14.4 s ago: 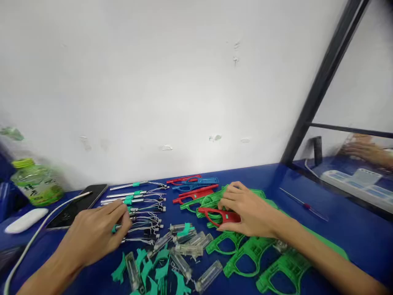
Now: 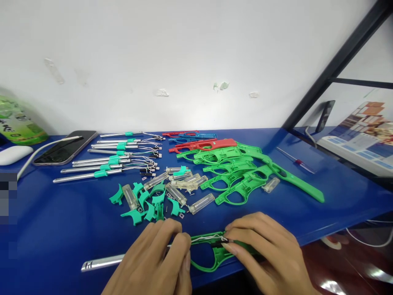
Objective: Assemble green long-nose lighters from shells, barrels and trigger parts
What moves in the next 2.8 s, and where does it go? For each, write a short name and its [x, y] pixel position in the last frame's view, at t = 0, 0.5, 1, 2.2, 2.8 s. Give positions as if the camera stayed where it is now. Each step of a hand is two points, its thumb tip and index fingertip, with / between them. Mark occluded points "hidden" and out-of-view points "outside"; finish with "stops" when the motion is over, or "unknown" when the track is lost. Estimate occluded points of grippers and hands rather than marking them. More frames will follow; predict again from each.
metal barrel with wires: hidden [118, 260] [118, 260] [125, 253] [159, 247]
right hand: [228, 238]/[226, 241] [230, 239]/[228, 245] [229, 241]/[228, 245] [230, 255]/[228, 254] [227, 255]/[228, 254]

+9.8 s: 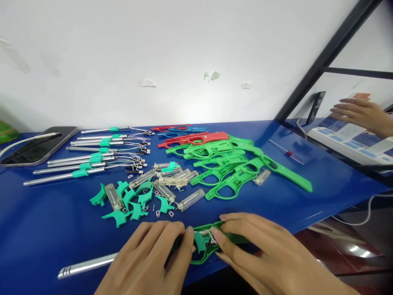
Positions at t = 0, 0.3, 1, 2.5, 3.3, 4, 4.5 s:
green lighter shell: [209, 241] [208, 240] [217, 236] [214, 229] [208, 232] stops
metal barrel with wires: hidden hidden [109, 257] hidden [98, 264] [98, 264] [95, 265]
teal trigger piece: [200, 241] [196, 236] hidden [209, 232] [208, 229] [201, 230] [196, 230]
right hand: [229, 249]/[212, 241] [223, 249]/[215, 244] [213, 250]/[216, 224] [224, 252]/[222, 230] [219, 228]/[216, 236] [219, 229]/[216, 237] [221, 238]/[218, 243]

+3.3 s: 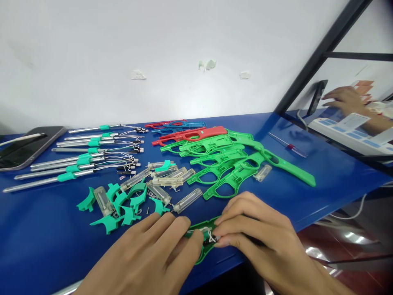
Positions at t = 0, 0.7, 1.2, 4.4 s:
green lighter shell: [206, 238] [207, 237] [205, 238] [198, 244]
teal trigger piece: [204, 235] [197, 235] [192, 235] [196, 244]
right hand: [218, 231]/[215, 240] [217, 232]/[214, 241] [220, 243]/[216, 248] [219, 242]/[207, 225]

